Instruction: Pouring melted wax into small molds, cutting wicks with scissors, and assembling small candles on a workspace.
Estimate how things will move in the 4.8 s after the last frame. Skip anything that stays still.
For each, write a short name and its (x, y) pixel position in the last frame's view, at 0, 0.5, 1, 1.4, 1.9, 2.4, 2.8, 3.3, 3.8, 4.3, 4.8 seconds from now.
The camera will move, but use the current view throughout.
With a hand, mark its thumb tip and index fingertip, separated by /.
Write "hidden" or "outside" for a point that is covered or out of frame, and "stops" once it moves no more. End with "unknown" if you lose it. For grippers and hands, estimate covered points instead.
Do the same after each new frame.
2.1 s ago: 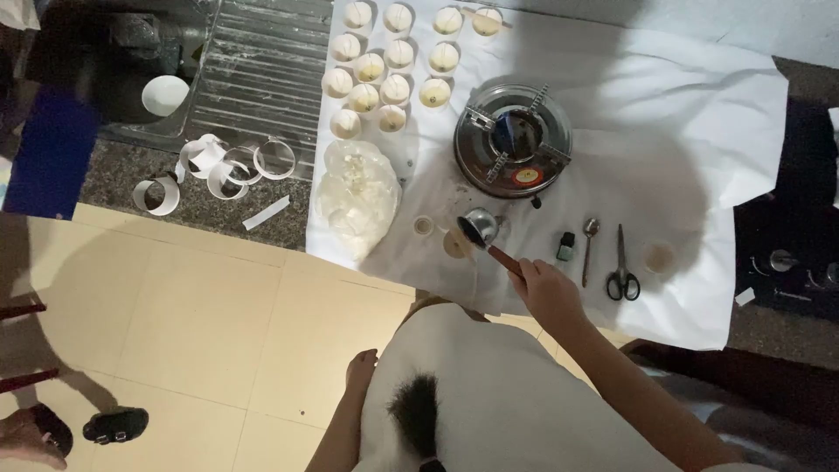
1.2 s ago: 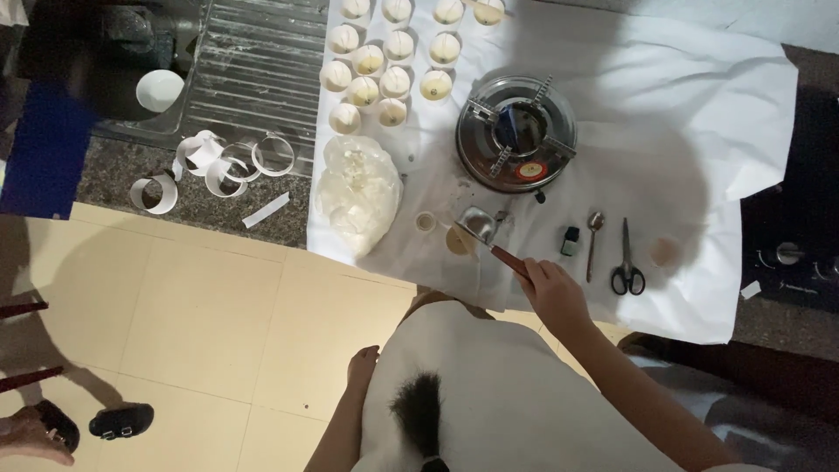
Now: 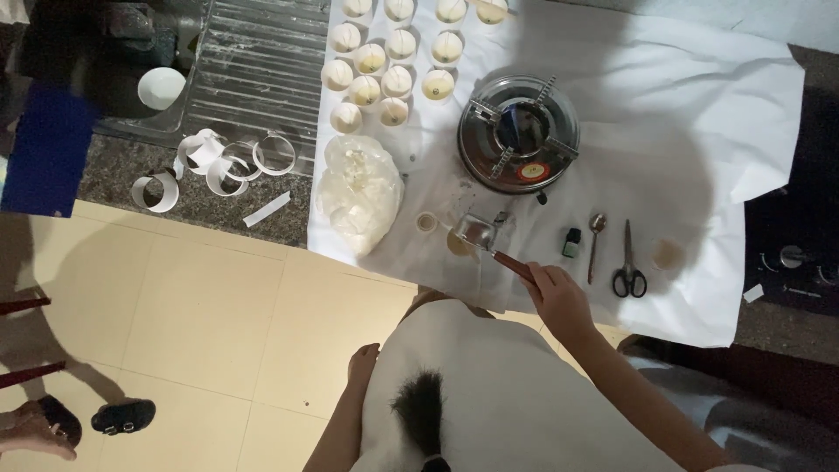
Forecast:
small metal pot with wooden handle: (477, 232) (482, 228) (535, 128) (528, 125) (524, 129) stops
left hand: (377, 343)/(375, 344) (377, 345)/(380, 348) (378, 346)/(380, 346) (375, 350)/(383, 351) (375, 353)/(382, 349) (373, 354)/(379, 354) (374, 332)/(381, 329) (432, 254)/(435, 265) (442, 250)/(443, 263) stops
right hand: (523, 282)/(531, 266) (531, 273)/(524, 278) (552, 188)/(537, 196) (526, 173)/(517, 175) (491, 186)/(482, 191) (479, 194)/(471, 201) (516, 223)/(512, 231) (519, 318)/(507, 323) (526, 322)/(513, 336) stops

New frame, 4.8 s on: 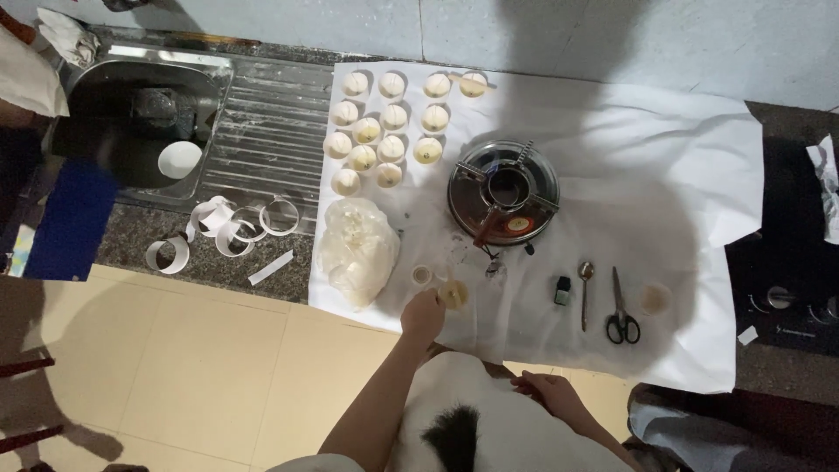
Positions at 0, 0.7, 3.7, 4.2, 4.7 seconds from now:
paper cup of wax with wooden stick: (452, 294) (429, 271) (370, 120) (369, 105) (369, 105)
left hand: (438, 297)/(440, 309) (416, 275)/(410, 292) (356, 113)/(349, 121) (338, 100)/(332, 113) (359, 228)/(353, 247)

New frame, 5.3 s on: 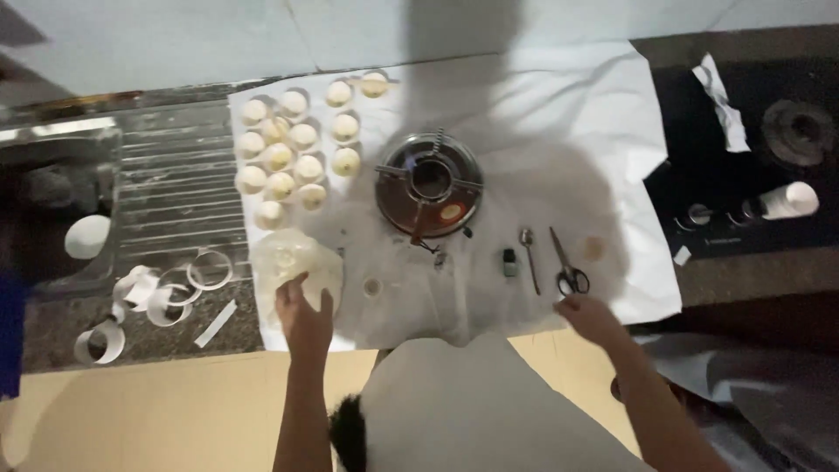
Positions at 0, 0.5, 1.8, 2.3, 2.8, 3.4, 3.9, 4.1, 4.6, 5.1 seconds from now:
black-handled scissors: (566, 267) (568, 266) (316, 273) (306, 273) (296, 273) (304, 273) (304, 275) (308, 276) (311, 275) (302, 263)
plastic bag of white wax: (298, 271) (298, 271) (303, 286) (298, 285) (300, 288) (301, 283) (304, 287) (304, 288) (312, 285) (313, 282)
left hand: (324, 295)/(305, 275) (325, 315)/(323, 304) (270, 282)/(267, 265) (276, 277)/(275, 277) (277, 263)/(280, 272) (277, 271)/(281, 269) (277, 273)/(281, 280) (283, 277)/(280, 278) (280, 280)/(278, 278) (260, 267)/(275, 259)
right hand: (553, 311)/(558, 309) (564, 283)/(588, 289) (338, 277)/(344, 279) (320, 278)/(317, 283) (317, 279)/(316, 287) (322, 277)/(328, 282) (322, 277)/(330, 280) (328, 277)/(332, 284) (336, 273)/(337, 282) (335, 261)/(332, 271)

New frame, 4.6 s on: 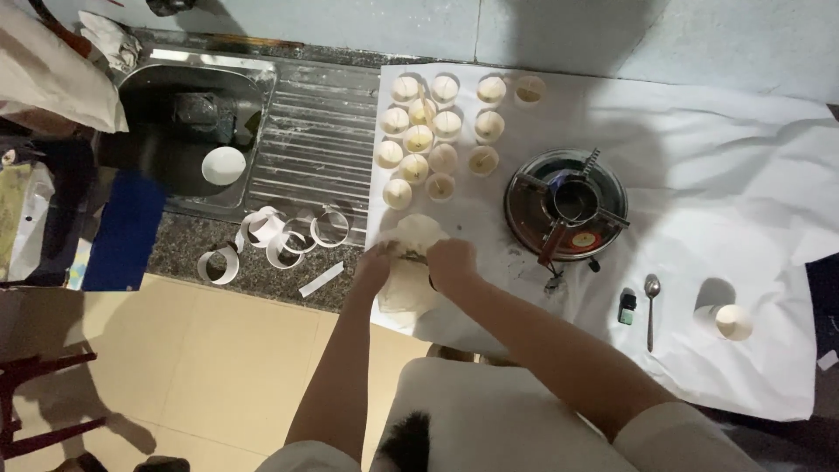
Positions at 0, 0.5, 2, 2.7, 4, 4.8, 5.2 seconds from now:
black-handled scissors: (423, 260) (421, 246) (406, 244) (420, 249) (428, 225) (430, 226) (435, 237)
left hand: (388, 255)/(383, 252) (371, 237)/(384, 233) (381, 234)/(388, 234) (380, 237)/(385, 238) (404, 205)/(399, 201) (398, 208)/(402, 208) (387, 197)/(395, 193)
right hand: (445, 265)/(446, 274) (451, 253)/(447, 262) (436, 248)/(429, 256) (444, 252)/(445, 263) (445, 237)/(450, 239) (445, 237)/(451, 241) (449, 245)/(459, 249)

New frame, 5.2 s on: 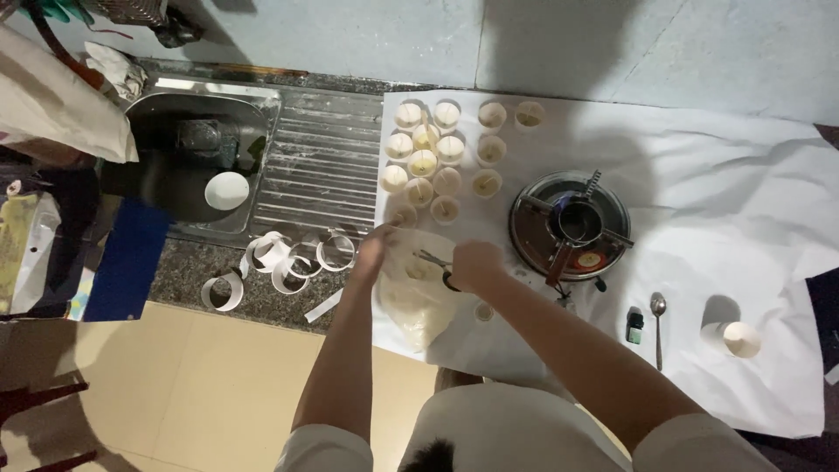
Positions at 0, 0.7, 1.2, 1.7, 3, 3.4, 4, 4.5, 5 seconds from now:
black-handled scissors: (443, 265) (617, 286) (627, 255) (648, 285) (473, 327) (500, 356) (718, 396) (692, 342) (698, 352)
left hand: (395, 227)/(402, 222) (367, 311)/(349, 291) (378, 357)/(375, 337) (381, 347)/(379, 327) (425, 290)/(432, 284) (414, 289)/(419, 279) (423, 352)/(399, 322) (558, 399)/(571, 369) (537, 332)/(531, 325)
right hand: (457, 273)/(467, 276) (604, 298)/(628, 313) (614, 267)/(631, 269) (610, 280)/(643, 304) (452, 327)/(489, 332) (485, 337)/(520, 351) (659, 396)/(670, 416) (680, 364)/(682, 367) (686, 369)/(692, 379)

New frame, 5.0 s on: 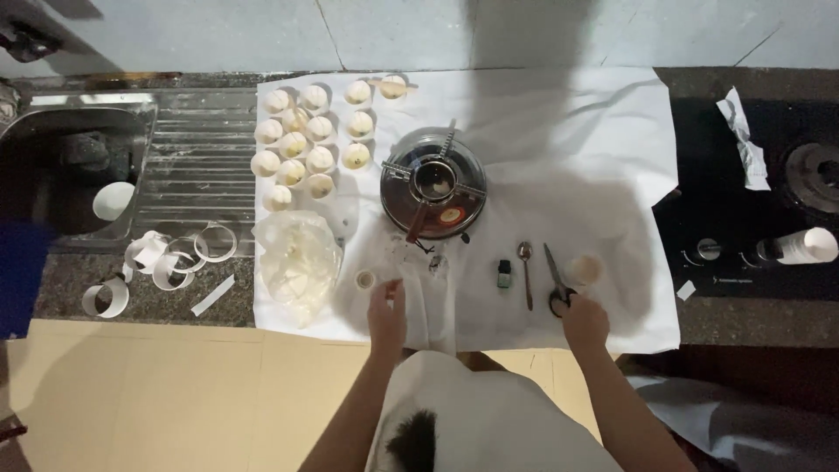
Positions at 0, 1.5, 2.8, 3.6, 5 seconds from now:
metal spoon: (527, 273) (530, 274) (538, 240) (450, 176) (450, 182)
left hand: (401, 285)/(400, 281) (433, 222)/(422, 231) (448, 218)/(459, 226) (433, 224)/(443, 237) (432, 228)/(441, 241)
right hand: (567, 306)/(574, 315) (529, 302)/(536, 311) (558, 268)/(558, 269) (473, 188)/(481, 191) (469, 192)/(475, 192)

